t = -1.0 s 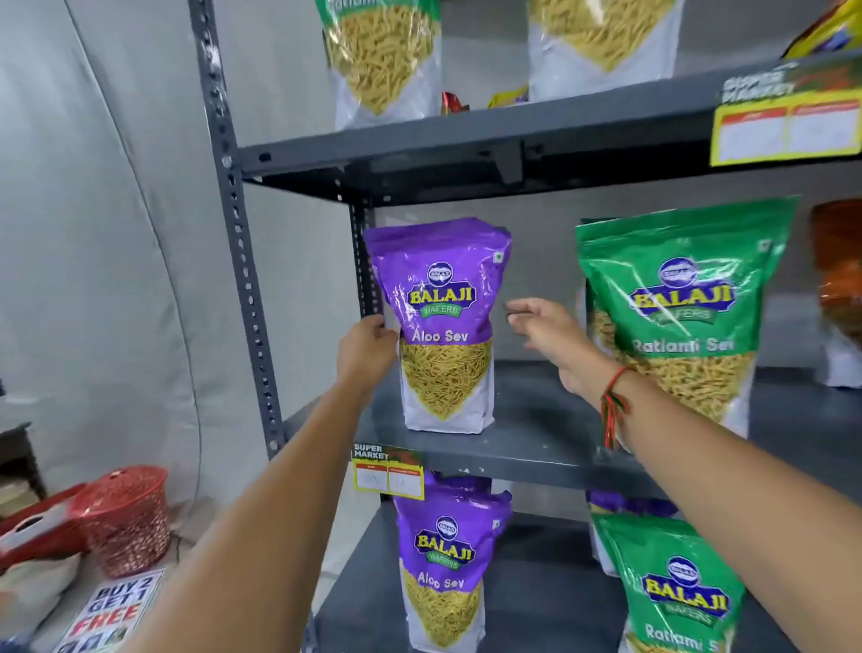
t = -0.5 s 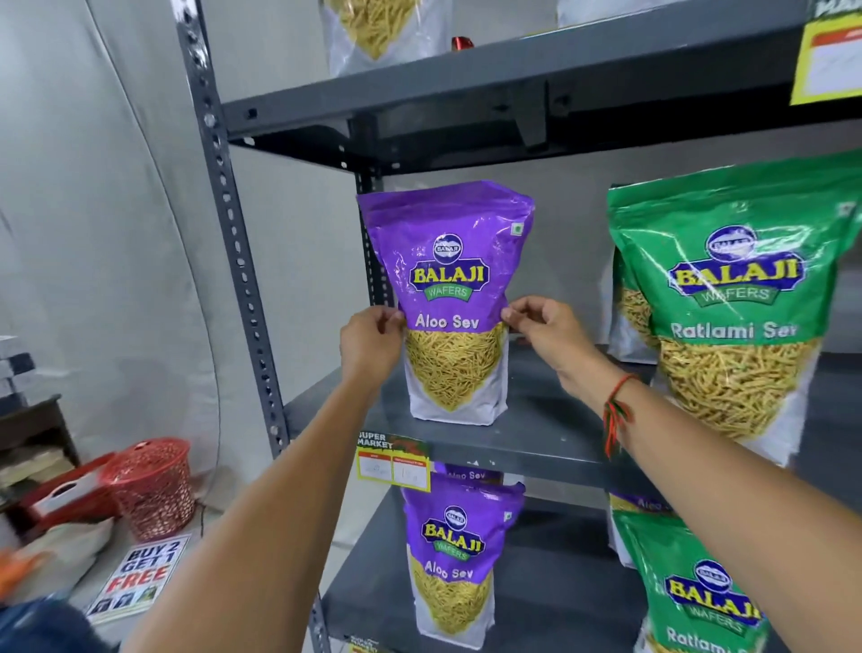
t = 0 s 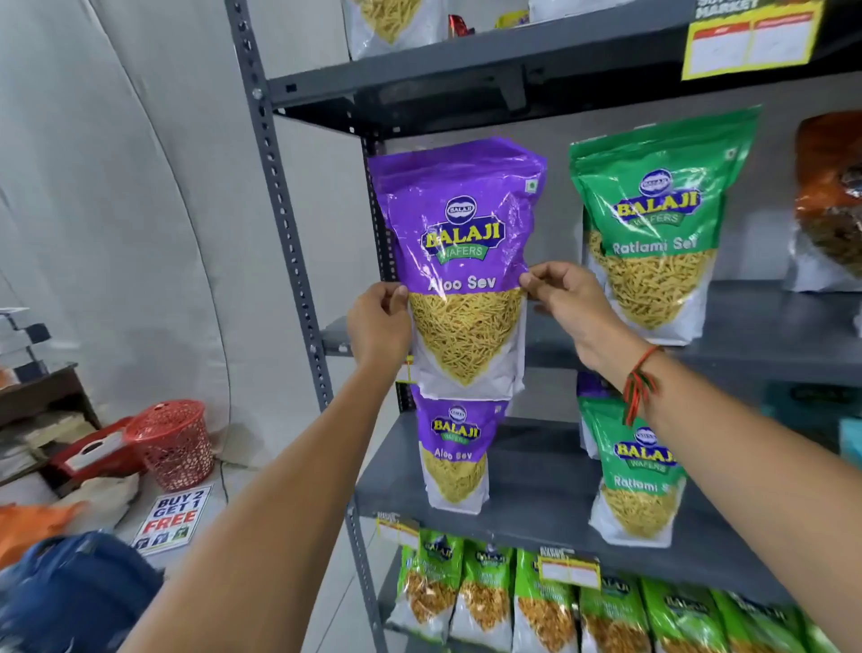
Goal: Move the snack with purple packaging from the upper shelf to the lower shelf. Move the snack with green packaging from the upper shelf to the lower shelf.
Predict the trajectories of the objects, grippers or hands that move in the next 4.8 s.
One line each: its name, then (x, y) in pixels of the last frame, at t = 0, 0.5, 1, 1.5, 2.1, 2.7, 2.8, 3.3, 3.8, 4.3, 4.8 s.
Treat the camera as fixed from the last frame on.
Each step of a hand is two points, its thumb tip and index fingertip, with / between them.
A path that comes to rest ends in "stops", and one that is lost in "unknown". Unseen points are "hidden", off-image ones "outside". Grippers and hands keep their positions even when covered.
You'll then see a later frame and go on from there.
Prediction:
purple Aloo Sev snack bag: (462, 269) (516, 429) (530, 459) stops
green Ratlami Sev snack bag: (640, 470) (640, 470) (640, 470) (640, 470) (640, 470) (646, 467) (655, 471) (701, 525) (545, 297) (476, 252) (474, 251)
left hand: (397, 285)/(404, 292) (457, 430)/(464, 439) (481, 458)/(490, 467) (486, 464)/(491, 465) (595, 502)/(602, 523) (606, 476)/(607, 486) (614, 481)/(614, 488) (648, 534)/(647, 537) (486, 313)/(493, 317) (429, 257)/(436, 266) (477, 317)/(440, 293)
right hand: (521, 277)/(521, 278) (573, 432)/(574, 435) (578, 467)/(566, 464) (572, 465)/(565, 459) (700, 516)/(691, 510) (696, 490)/(688, 490) (703, 492)/(696, 495) (768, 546)/(766, 558) (607, 315)/(608, 321) (524, 262)/(524, 269) (509, 288)/(523, 273)

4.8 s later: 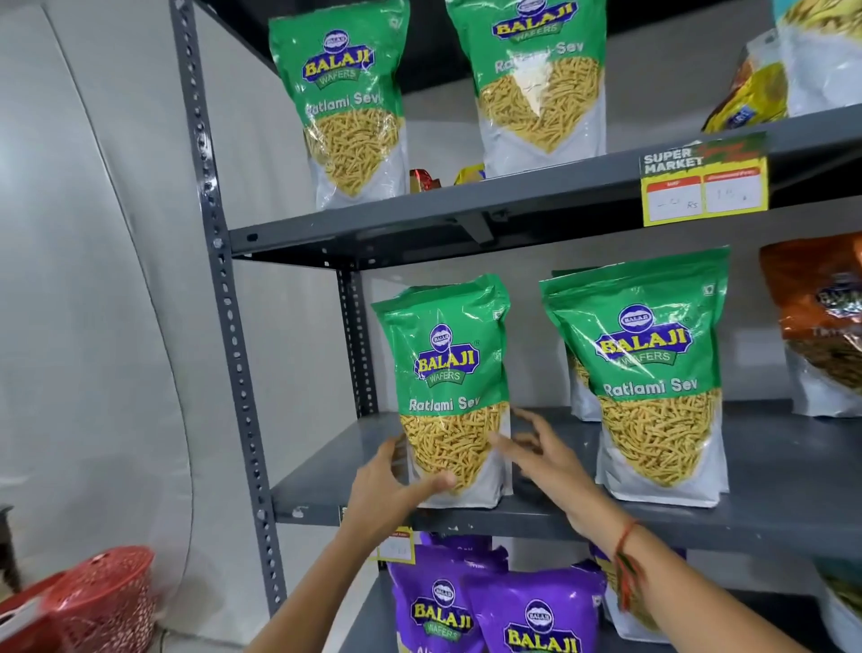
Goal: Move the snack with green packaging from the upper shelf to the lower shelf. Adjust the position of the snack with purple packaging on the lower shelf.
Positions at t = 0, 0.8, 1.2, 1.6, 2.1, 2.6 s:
purple Aloo Sev snack bag: (539, 627) (539, 627) (539, 627) (539, 627) outside outside
green Ratlami Sev snack bag: (448, 393) (424, 388) stops
left hand: (454, 479)/(413, 440) (431, 484)/(399, 444) (424, 495)/(388, 465) outside outside outside
right hand: (491, 441)/(506, 415) (442, 476)/(451, 427) (482, 461)/(500, 427) (600, 645)/(605, 646) outside outside

